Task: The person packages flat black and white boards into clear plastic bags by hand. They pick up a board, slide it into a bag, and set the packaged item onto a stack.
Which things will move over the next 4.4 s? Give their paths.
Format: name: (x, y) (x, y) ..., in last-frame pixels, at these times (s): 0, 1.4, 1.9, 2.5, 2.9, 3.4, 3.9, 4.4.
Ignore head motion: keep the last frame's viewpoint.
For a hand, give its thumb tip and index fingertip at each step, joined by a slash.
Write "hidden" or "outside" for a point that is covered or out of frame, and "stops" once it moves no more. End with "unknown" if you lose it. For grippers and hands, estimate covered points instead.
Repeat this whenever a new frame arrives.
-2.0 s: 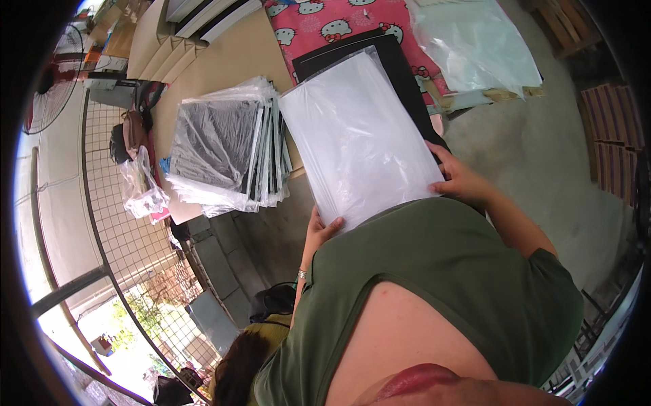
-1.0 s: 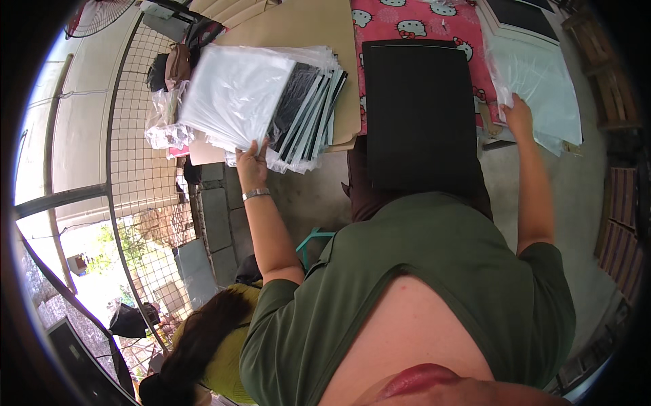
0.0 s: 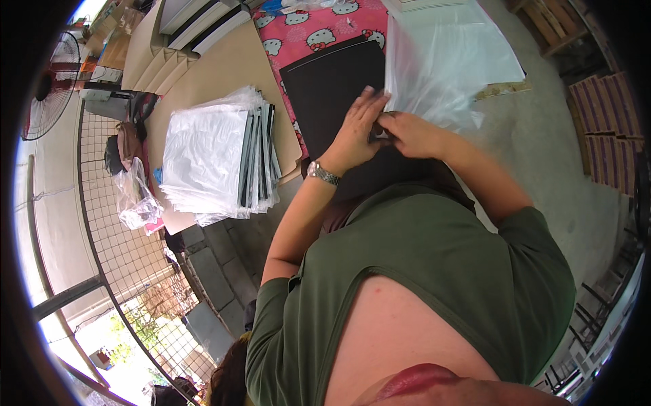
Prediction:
black board: (336, 101) (336, 101) (336, 101) (336, 101) (336, 101) (352, 99) (355, 92) (308, 94)
clear plastic bag: (427, 81) (362, 123) (342, 158) (342, 126) (335, 82) (324, 64) (325, 56) (320, 90)
clear plastic bag: hidden hidden hidden hidden (340, 156) (341, 141) (341, 138) (335, 183)
left hand: (385, 134)/(386, 105) (320, 109)/(317, 103) (261, 183)/(275, 167) (272, 161)/(283, 151) (268, 99)/(276, 99) (284, 78)/(284, 81) (280, 68)/(281, 74) (194, 138)/(203, 123)
right hand: (395, 132)/(386, 122) (348, 60)/(353, 65) (381, 91)/(371, 95) (393, 71)/(377, 66) (387, 55)/(376, 48) (365, 49)/(369, 50) (365, 37)/(368, 37) outside

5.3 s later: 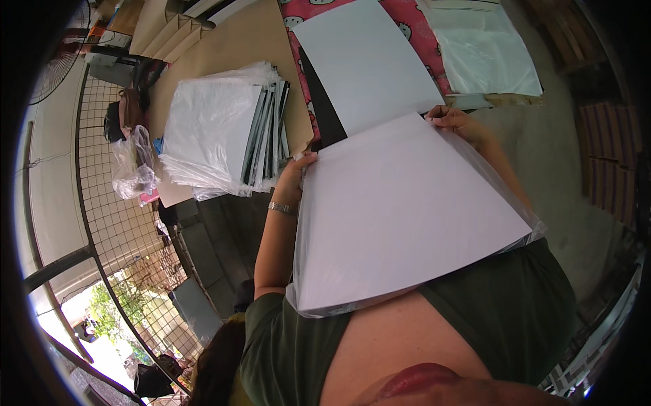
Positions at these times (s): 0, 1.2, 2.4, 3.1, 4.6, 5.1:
black board: (402, 213) (256, 66) (201, 126) stops
clear plastic bag: (402, 213) (259, 64) (201, 126) stops
clear plastic bag: hidden (347, 170) (308, 168) (341, 157) (333, 101) (338, 58)
left hand: (314, 155)/(312, 155) (284, 128)/(285, 130) (291, 147)/(285, 129) (281, 143)/(293, 136) (248, 112)/(262, 98) (263, 43)/(273, 41)
right hand: (435, 121)/(430, 116) (352, 57)/(353, 45) (303, 110)/(295, 106) (360, 121)/(350, 122) (388, 54)/(381, 61) outside

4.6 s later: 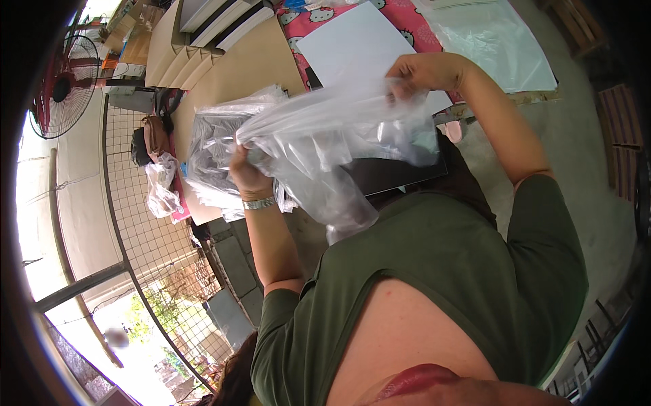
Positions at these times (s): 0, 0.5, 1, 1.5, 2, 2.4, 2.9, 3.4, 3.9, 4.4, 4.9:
white board: (364, 61) (364, 61) (353, 69) (329, 114) (346, 75) (375, 139) (304, 120) (224, 172) (226, 158) stops
clear plastic bag: (336, 127) (344, 78) (334, 49) (350, 132) (347, 74) (376, 138) (308, 117) (226, 171) (226, 158) stops
clear plastic bag: hidden hidden hidden hidden (366, 177) (364, 217) (342, 211) (280, 231) (251, 237) (326, 143) (352, 162)
left hand: (260, 142)/(272, 126) (271, 67)/(281, 64) (275, 42)/(280, 55) (212, 188)/(210, 172) (324, 161)/(329, 156) (349, 207)/(351, 206) (296, 210)/(297, 202) (259, 260)/(264, 259) (266, 193)/(252, 175) (313, 144)/(306, 132) (266, 184)/(285, 172)
right hand: (385, 73)/(382, 79) (366, 9)/(359, 7) outside (453, 29)/(415, 22) (444, 114)/(436, 108) (449, 171)/(445, 168) (398, 167)/(393, 153) (255, 129)/(254, 128) (267, 185)/(247, 164) (316, 94)/(314, 95) (403, 131)/(398, 141)

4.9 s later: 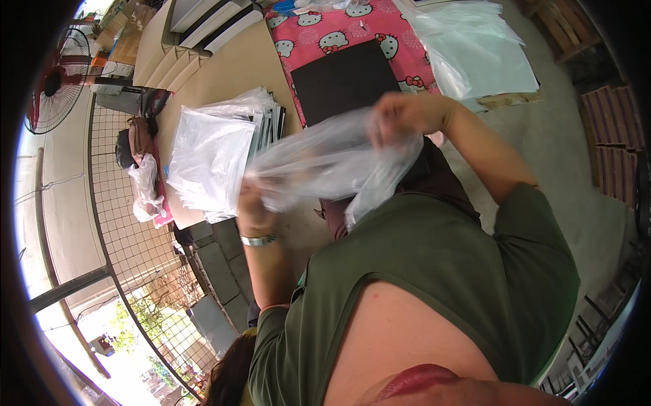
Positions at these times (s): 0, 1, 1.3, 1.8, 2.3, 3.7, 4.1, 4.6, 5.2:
black board: (351, 96) (351, 96) (359, 110) (338, 141) (275, 211) (324, 103) (182, 147) (206, 158) (206, 165)
clear plastic bag: (336, 160) (332, 75) (341, 76) (315, 72) (313, 77) (328, 99) (183, 146) (207, 158) (206, 165)
left hand: (250, 184)/(268, 172) (285, 83)/(289, 82) (295, 79)/(298, 84) (273, 81)/(275, 83) (184, 140)/(192, 119) (318, 148)/(315, 147) (224, 185)/(220, 187) (223, 197)/(223, 205) (321, 142)/(321, 135)
right hand: (386, 129)/(380, 139) (375, 49)/(370, 38) (380, 52)/(378, 45) (369, 40)/(368, 29) (446, 10)/outside (383, 113)/(384, 106) (253, 102)/(250, 95) (375, 23)/(375, 15) (436, 74)/(438, 73)

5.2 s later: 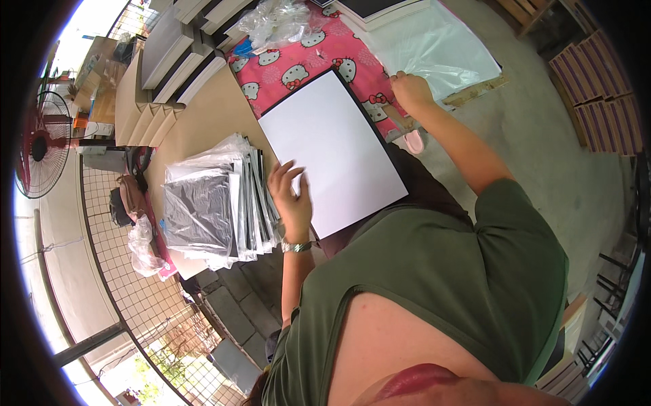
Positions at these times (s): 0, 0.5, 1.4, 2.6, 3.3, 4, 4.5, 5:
white board: (332, 152) (332, 152) (332, 152) (332, 152) (332, 152) (335, 154) (306, 143) (339, 211)
clear plastic bag: (435, 56) (389, 132) (335, 187) (293, 247) (297, 200) (296, 122) (264, 102) (329, 216)
clear plastic bag: hidden hidden hidden hidden hidden (300, 196) (256, 184) (295, 228)
left hand: (300, 178)/(298, 172) (359, 178)/(348, 148) (300, 168)/(291, 171) (285, 252)/(286, 234) (239, 198)/(254, 188) (255, 124)/(256, 126) (216, 135)/(208, 139) (257, 231)/(259, 227)
right hand: (398, 86)/(400, 85) (348, 165)/(347, 161) (314, 128)/(312, 128) (377, 155)/(354, 157) (353, 140)/(358, 147) (330, 73)/(330, 65) (311, 41)/(307, 44) (393, 127)/(380, 120)

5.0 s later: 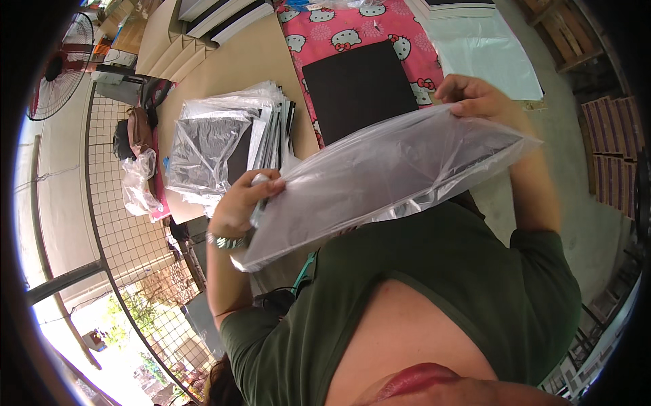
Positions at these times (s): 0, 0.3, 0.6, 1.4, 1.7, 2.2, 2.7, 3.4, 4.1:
white board: (381, 178) (362, 169) (368, 171) (196, 162) (208, 155) stops
clear plastic bag: (381, 178) (362, 169) (368, 171) (197, 162) (208, 154) stops
clear plastic bag: (310, 191) (322, 217) (324, 223) (274, 220) (277, 238) (313, 198) (331, 180) (363, 168) (356, 154)
left hand: (278, 184)/(278, 180) (313, 165)/(318, 163) (306, 196)/(292, 181) (218, 209)/(224, 209) (247, 203)/(233, 196) (292, 167)/(258, 118) (292, 179)/(258, 131) (310, 146)/(298, 130) (275, 180)/(287, 155)
right hand: (452, 110)/(438, 100) (422, 109)/(416, 102) (438, 126)/(428, 103) (233, 125)/(238, 115) (241, 137)/(247, 118) (311, 157)/(287, 113) (320, 136)/(327, 132) (329, 91)/(337, 99) (403, 95)/(391, 102)

